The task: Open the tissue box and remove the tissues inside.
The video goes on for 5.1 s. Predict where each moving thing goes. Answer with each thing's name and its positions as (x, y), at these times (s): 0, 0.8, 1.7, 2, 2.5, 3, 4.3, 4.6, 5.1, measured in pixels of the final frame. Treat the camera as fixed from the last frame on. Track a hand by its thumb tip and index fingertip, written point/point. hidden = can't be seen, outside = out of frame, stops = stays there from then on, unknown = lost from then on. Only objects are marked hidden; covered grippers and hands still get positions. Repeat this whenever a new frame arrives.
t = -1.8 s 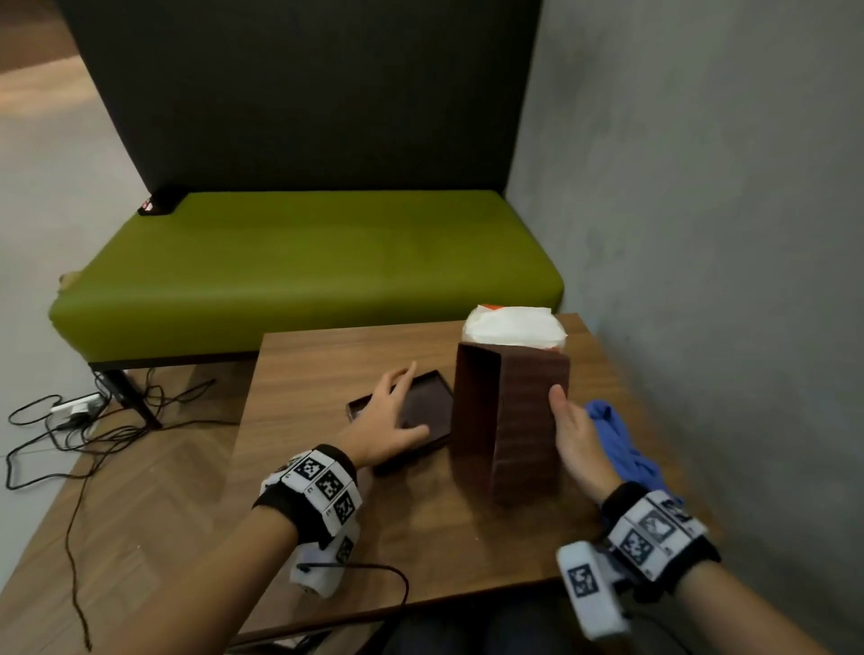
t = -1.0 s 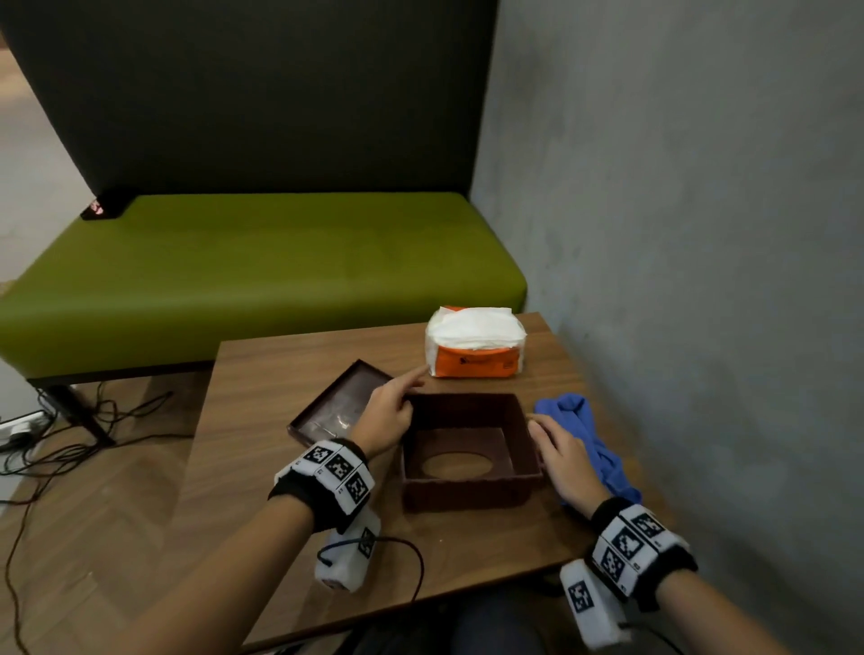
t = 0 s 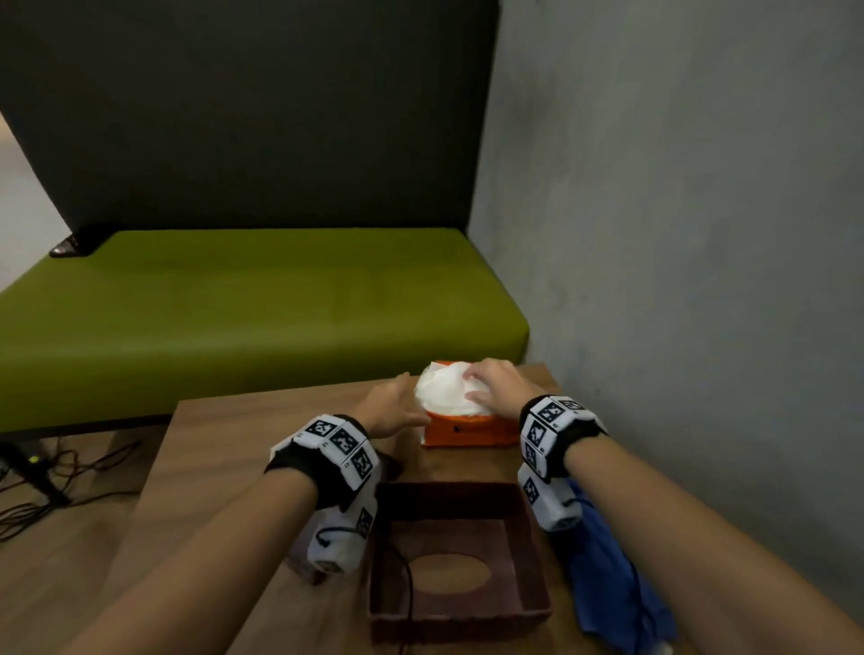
orange plastic tissue packet: (467, 413) (462, 427) stops
stack of white tissues: (452, 386) (450, 393) (451, 394) (447, 388) (451, 396) (473, 394) (452, 530) (454, 545) (448, 538)
left hand: (430, 419)/(405, 373) (426, 431)/(414, 388) (422, 427)/(411, 397) (423, 429)/(409, 396) (417, 425)/(410, 394) (441, 434)/(413, 348) (414, 525)/(433, 465) (404, 530)/(437, 483) (427, 520)/(447, 483)
right hand: (468, 393)/(466, 377) (475, 407)/(455, 387) (469, 419)/(447, 382) (474, 398)/(451, 366) (470, 409)/(444, 382) (490, 385)/(480, 342) (487, 511)/(473, 502) (486, 515)/(468, 519) (484, 523)/(469, 489)

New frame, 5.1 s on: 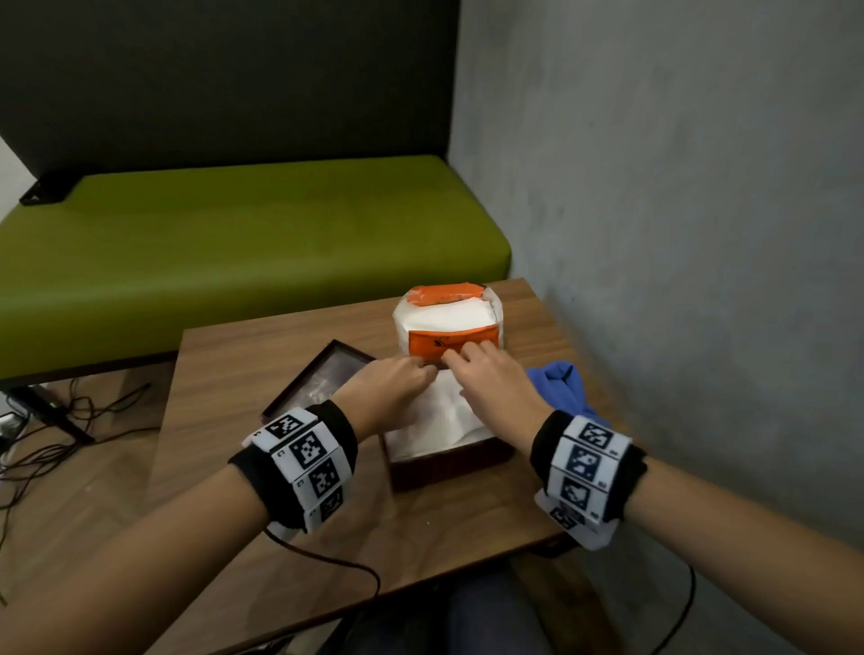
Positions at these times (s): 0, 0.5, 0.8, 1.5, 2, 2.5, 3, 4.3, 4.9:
orange plastic tissue packet: (450, 323) (450, 323) (450, 323) (450, 323) (450, 323) (449, 311) (450, 317) (443, 287) (454, 304)
stack of white tissues: (440, 417) (445, 418) (447, 423) (451, 416) (421, 436) stops
thick stack of white tissues: (450, 316) (450, 316) (450, 316) (450, 316) (450, 316) (440, 314) (443, 310) (439, 359) (451, 377)
left hand: (420, 401)/(436, 372) (417, 437)/(414, 407) (447, 440)/(451, 379) (441, 442)/(430, 406) (409, 333)/(416, 308) (413, 331)/(413, 294) (411, 332)/(407, 291) (428, 367)/(436, 336) (440, 385)/(451, 360)
right hand: (469, 401)/(455, 374) (470, 441)/(466, 409) (465, 436)/(448, 401) (455, 424)/(451, 406) (452, 321)/(462, 305) (457, 337)/(464, 317) (451, 331)/(456, 313) (467, 320)/(466, 325) (462, 331)/(466, 316)

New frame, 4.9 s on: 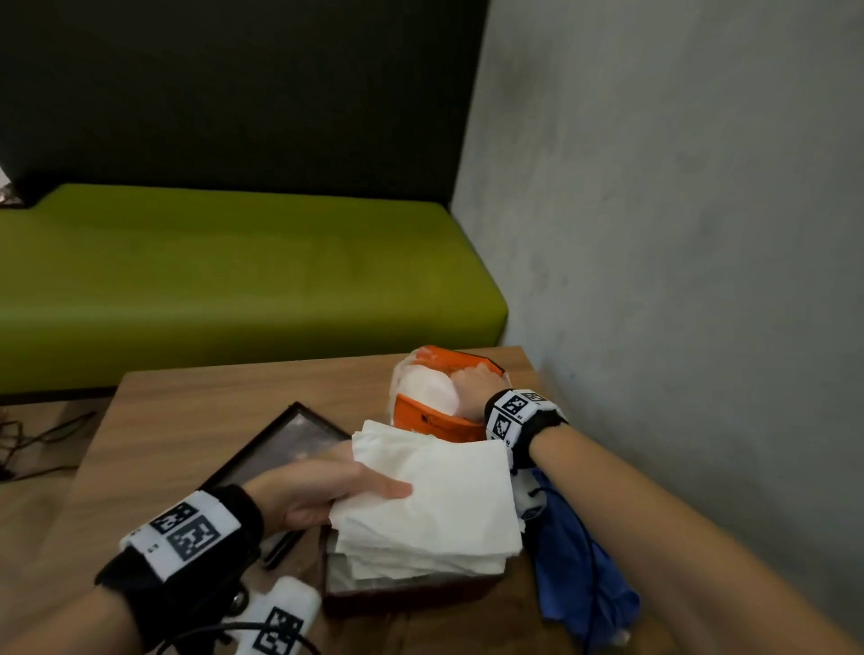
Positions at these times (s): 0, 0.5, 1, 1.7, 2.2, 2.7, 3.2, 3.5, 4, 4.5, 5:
orange plastic tissue packet: (443, 396) (462, 474) stops
thick stack of white tissues: (429, 500) (424, 517) (424, 520) (419, 460) (408, 506) (411, 538) (408, 512) (406, 512) (401, 501) (408, 493) (419, 485)
thin bunch of white tissues: (429, 389) (448, 356) (420, 524) hidden hidden hidden hidden hidden hidden hidden hidden
crumpled white tissue: hidden hidden hidden hidden (438, 372) (465, 414) (488, 361) (392, 436) (396, 443) (407, 436) hidden
left hand: (416, 495)/(433, 458) (403, 504)/(424, 468) (360, 427)/(407, 462) (385, 453)/(419, 415) (364, 465)/(407, 419) (374, 498)/(416, 442) (369, 474)/(395, 385) (380, 439)/(396, 449) (390, 456)/(394, 420) (396, 456)/(408, 396) (391, 459)/(420, 386)
right hand: (449, 405)/(455, 386) (450, 348)/(448, 324) (435, 493)/(422, 469) (444, 447)/(448, 402) (438, 480)/(447, 422) (460, 445)/(445, 377) (495, 325)/(502, 333) (422, 403)/(425, 418) (406, 440)/(436, 430) (406, 436)/(468, 378) (441, 433)/(456, 408)

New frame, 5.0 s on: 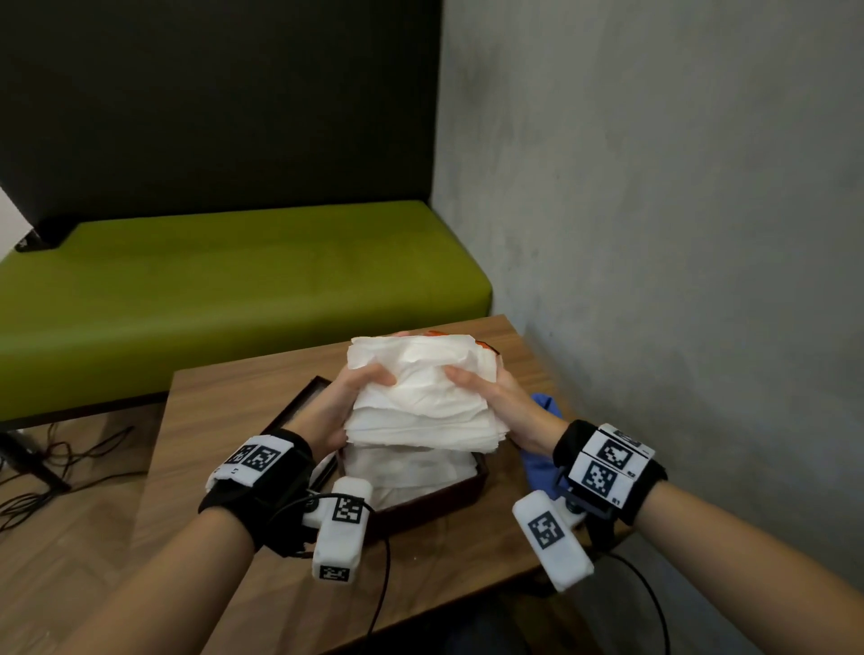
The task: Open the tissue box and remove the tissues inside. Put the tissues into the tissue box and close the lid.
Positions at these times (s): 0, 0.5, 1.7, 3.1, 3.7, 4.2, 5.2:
thick stack of white tissues: (424, 393) (409, 434) (398, 456) (401, 453) stops
left hand: (402, 382)/(418, 337) (384, 447)/(398, 415) (405, 475)/(408, 409) (377, 482)/(375, 436) (378, 479)/(375, 433) (382, 478)/(368, 443) (314, 420)/(311, 414)
right hand: (437, 366)/(448, 353) (424, 383)/(438, 369) (426, 458)/(418, 405) (430, 467)/(418, 417) (433, 462)/(439, 414) (423, 467)/(414, 413) (423, 440)/(418, 424)

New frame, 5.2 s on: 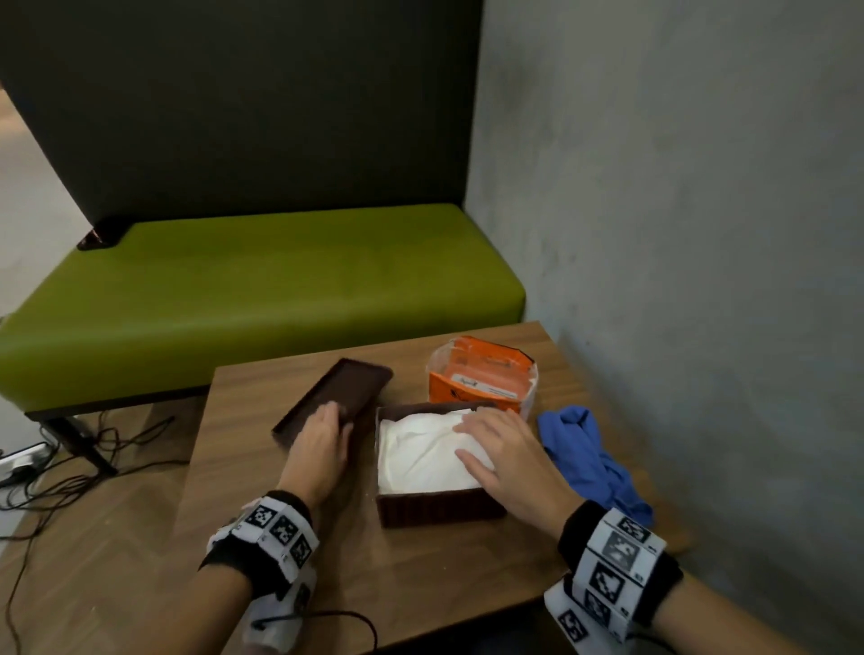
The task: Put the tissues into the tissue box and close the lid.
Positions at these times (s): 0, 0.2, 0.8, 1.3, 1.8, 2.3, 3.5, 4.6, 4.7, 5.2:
brown woven tissue box: (443, 469) (443, 469) (443, 469) (443, 469) (443, 469) (443, 469) (444, 453) (415, 458) (415, 458) (409, 467)
flat dark brown box lid: (333, 402) (357, 313) (472, 366) (444, 436) (441, 449) (451, 442) (443, 400) hidden hidden hidden
left hand: (347, 422)/(344, 415) (360, 345)/(356, 339) (462, 391)/(462, 396) (410, 365)/(405, 345) (415, 510)/(410, 387) (427, 501)/(413, 385) (404, 448)/(382, 394) (382, 418)/(354, 452) (383, 414)/(352, 434) (412, 467)/(404, 402)
right hand: (457, 448)/(451, 431) (441, 410)/(452, 359) (449, 425)/(487, 331) (488, 501)/(439, 404) (476, 504)/(432, 407) (479, 489)/(476, 385) (478, 435)/(472, 403) (478, 401)/(478, 428) (475, 396)/(466, 405) (416, 431)/(418, 429)

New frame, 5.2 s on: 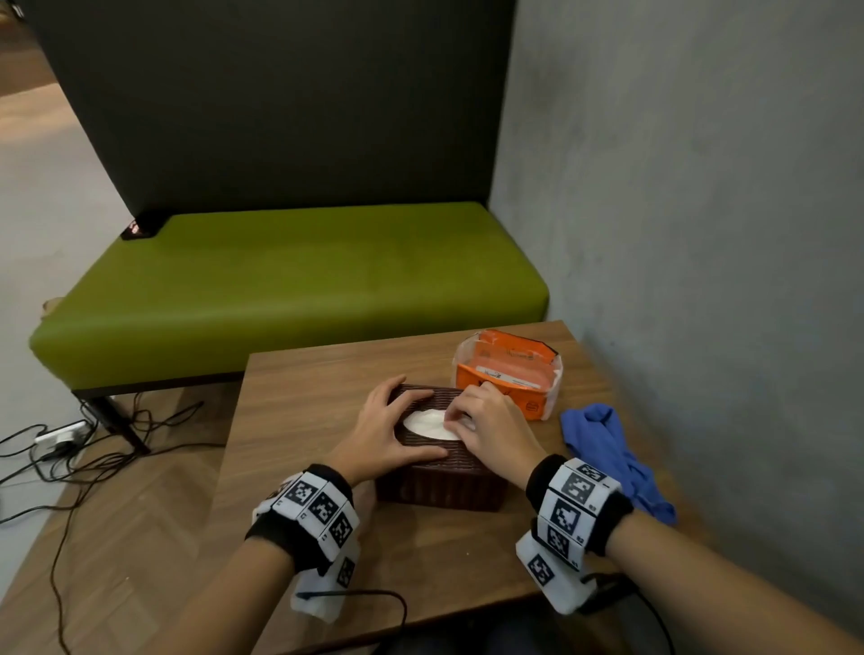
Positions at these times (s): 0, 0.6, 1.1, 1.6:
single white tissue sheet: (431, 424) (447, 414) (442, 407) (446, 397)
left hand: (443, 453)/(432, 392) (426, 408)/(426, 413) (432, 414)/(419, 412) (413, 383)/(413, 383)
right hand: (444, 420)/(446, 419) (445, 421)/(453, 402) (465, 408)/(471, 396) (480, 393)/(491, 411)

